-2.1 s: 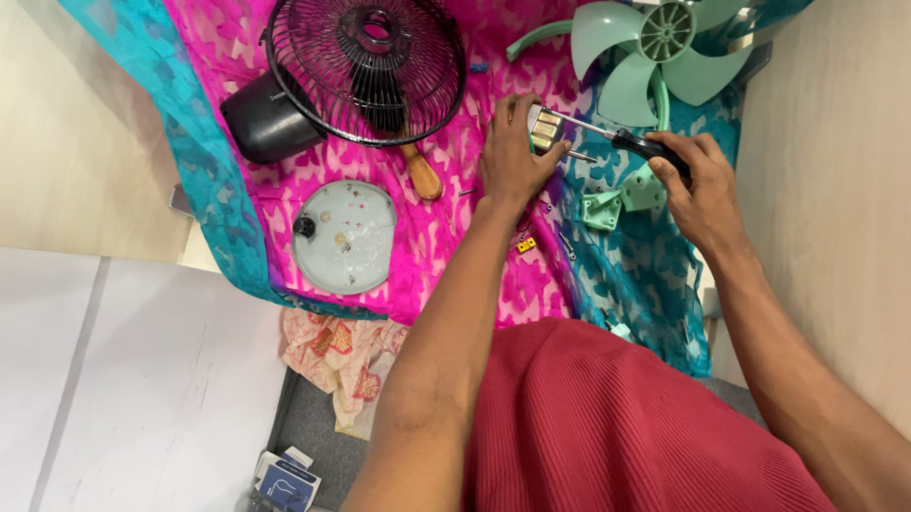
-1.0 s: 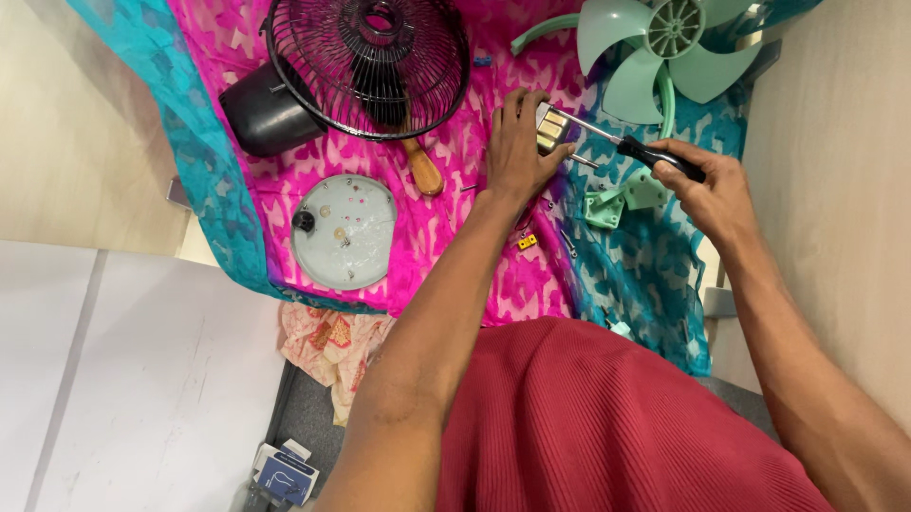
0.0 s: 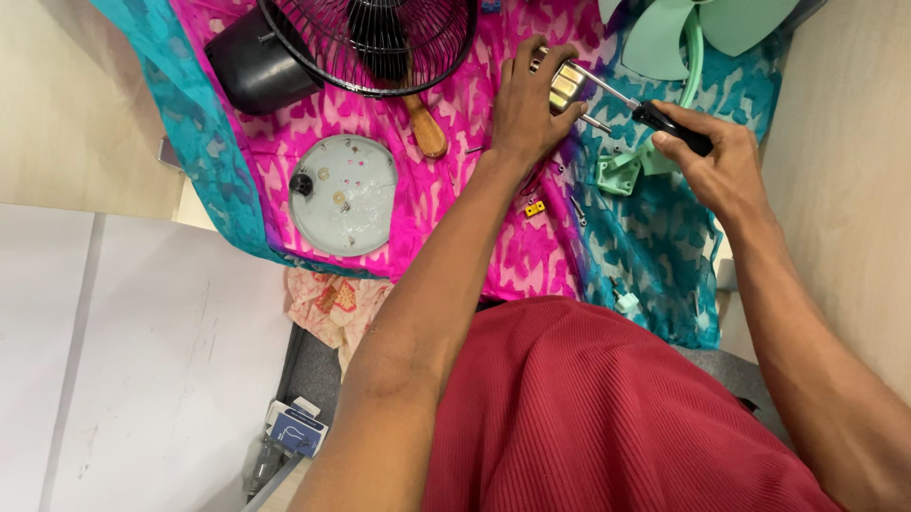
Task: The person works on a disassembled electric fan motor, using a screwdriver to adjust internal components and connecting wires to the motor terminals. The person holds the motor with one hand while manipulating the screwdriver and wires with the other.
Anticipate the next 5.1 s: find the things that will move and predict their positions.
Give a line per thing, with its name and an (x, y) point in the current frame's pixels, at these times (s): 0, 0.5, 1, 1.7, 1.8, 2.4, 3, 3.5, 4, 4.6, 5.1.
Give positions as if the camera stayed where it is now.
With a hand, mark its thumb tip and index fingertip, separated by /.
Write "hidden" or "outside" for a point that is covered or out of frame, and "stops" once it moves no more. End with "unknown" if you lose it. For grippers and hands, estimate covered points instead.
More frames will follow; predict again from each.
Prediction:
black-handled screwdriver: (648, 114) (647, 119) (697, 122) (710, 136) (712, 136) hidden hidden hidden hidden (690, 180) (690, 180)
metal fan motor with wires: (562, 85) (563, 88) (566, 87) (577, 79) (580, 72) (560, 79) (560, 107) (551, 99) (555, 81) stops
left hand: (582, 110)/(573, 54) (580, 113)/(574, 57) (581, 116)/(578, 52) (586, 124)/(560, 26) (580, 121)/(549, 34) (557, 115)/(543, 120) (567, 21)/(559, 54) (509, 28)/(493, 32) (532, 180)/(521, 166) (524, 188)/(517, 186) (525, 176)/(518, 170)
right hand: (654, 141)/(657, 105) (662, 138)/(658, 117) (703, 150)/(713, 139) (699, 177)/(729, 146) (698, 179)/(728, 147) (594, 139)/(634, 71) (535, 138)/(554, 103) (555, 116)/(574, 75) (583, 70)/(584, 58) (644, 105)/(640, 96) (613, 153)/(617, 141)

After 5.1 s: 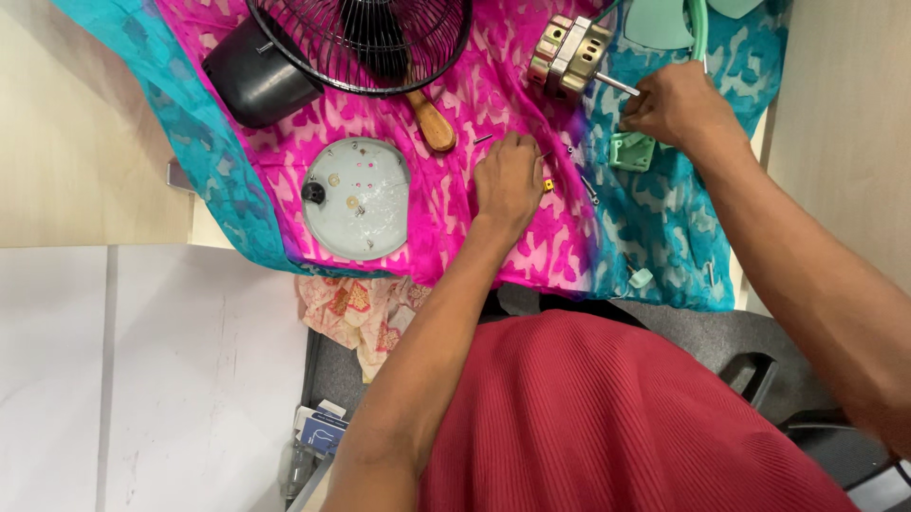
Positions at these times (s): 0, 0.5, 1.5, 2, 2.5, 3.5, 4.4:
metal fan motor with wires: (568, 54) (573, 56) (583, 70) stops
left hand: (536, 157)/(529, 151) (544, 17)/(549, 9) outside outside (575, 20)/outside (582, 9)/(611, 4) (594, 46)/(570, 10)
right hand: (629, 122)/(632, 109) (647, 103)/(649, 89) (649, 52)/(646, 42) (634, 40)/(629, 28) (625, 37)/(617, 25) (628, 33)/(623, 19) (648, 36)/(641, 20)

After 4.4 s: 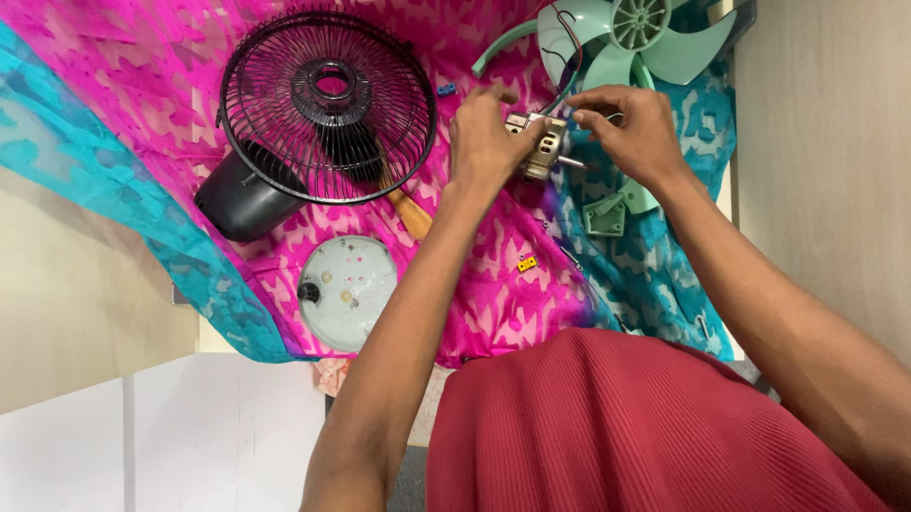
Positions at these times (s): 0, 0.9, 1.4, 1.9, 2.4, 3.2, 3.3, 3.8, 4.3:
left hand: (535, 125)/(509, 99) (542, 128)/(532, 111) (545, 122)/(532, 112) (543, 120)/(527, 110) (538, 117)/(522, 110) stops
right hand: (579, 113)/(570, 101) (563, 128)/(555, 117) (562, 122)/(564, 114) (574, 145)/(555, 121) (577, 133)/(562, 100) (584, 117)/(582, 111) (585, 118)/(582, 112) (602, 126)/(597, 120) (557, 108)/(559, 100)

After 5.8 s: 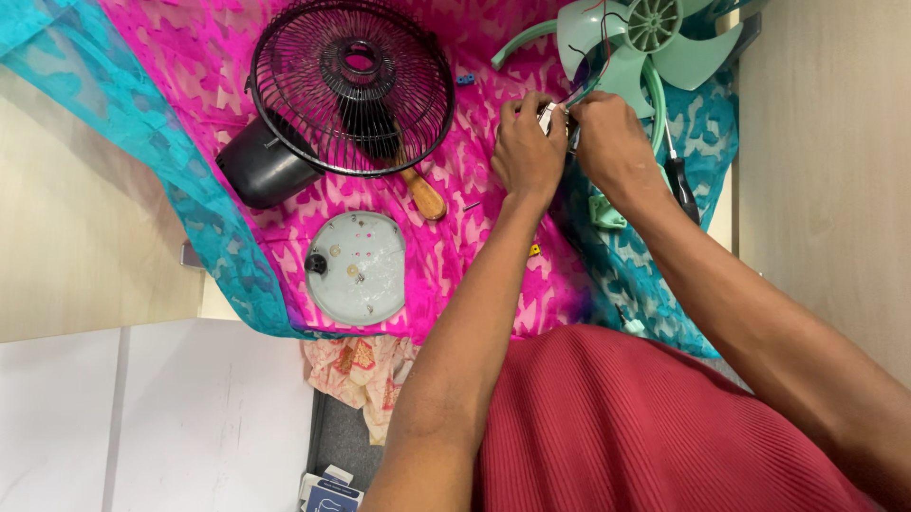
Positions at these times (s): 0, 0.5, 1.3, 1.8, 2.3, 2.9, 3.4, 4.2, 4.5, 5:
metal fan motor with wires: (555, 124) (555, 124) (555, 126) (556, 130) (556, 133) (560, 131) (560, 129) (584, 133) (575, 128) (575, 132)
left hand: (561, 108)/(546, 100) (558, 107)/(545, 100) (560, 108)/(545, 101) (564, 110)/(545, 106) (561, 106)/(537, 92) (569, 109)/(528, 74) (582, 154)/(536, 121) (578, 151)/(614, 105) (589, 144)/(606, 105) (585, 142)/(604, 123)
right hand: (587, 127)/(571, 110) (596, 123)/(582, 95) (583, 112)/(576, 107) (578, 114)/(573, 110) (578, 111)/(576, 104) (580, 112)/(557, 89) (578, 114)/(564, 96) (593, 147)/(607, 137) stops

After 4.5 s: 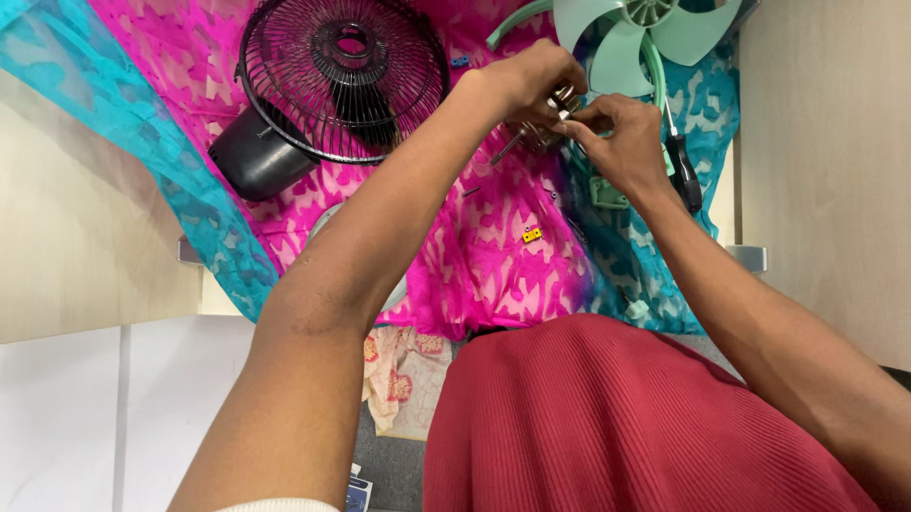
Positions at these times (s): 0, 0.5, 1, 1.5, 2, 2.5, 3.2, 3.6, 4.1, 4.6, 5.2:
left hand: (564, 129)/(581, 90) (560, 128)/(579, 108) (551, 124)/(563, 86) (561, 117)/(554, 93) (554, 105)/(553, 92) (544, 108)/(550, 98) (542, 102)/(546, 96) (554, 107)/(558, 78) (558, 100)/(566, 84) (561, 104)/(562, 89) (554, 102)/(566, 91)
right hand: (563, 127)/(576, 119) (565, 126)/(578, 121) (582, 105)/(578, 85) (572, 97)/(565, 80) (565, 123)/(564, 97) (556, 115)/(564, 95) (558, 115)/(565, 114) (558, 109)/(575, 90) (565, 105)/(569, 98) stops

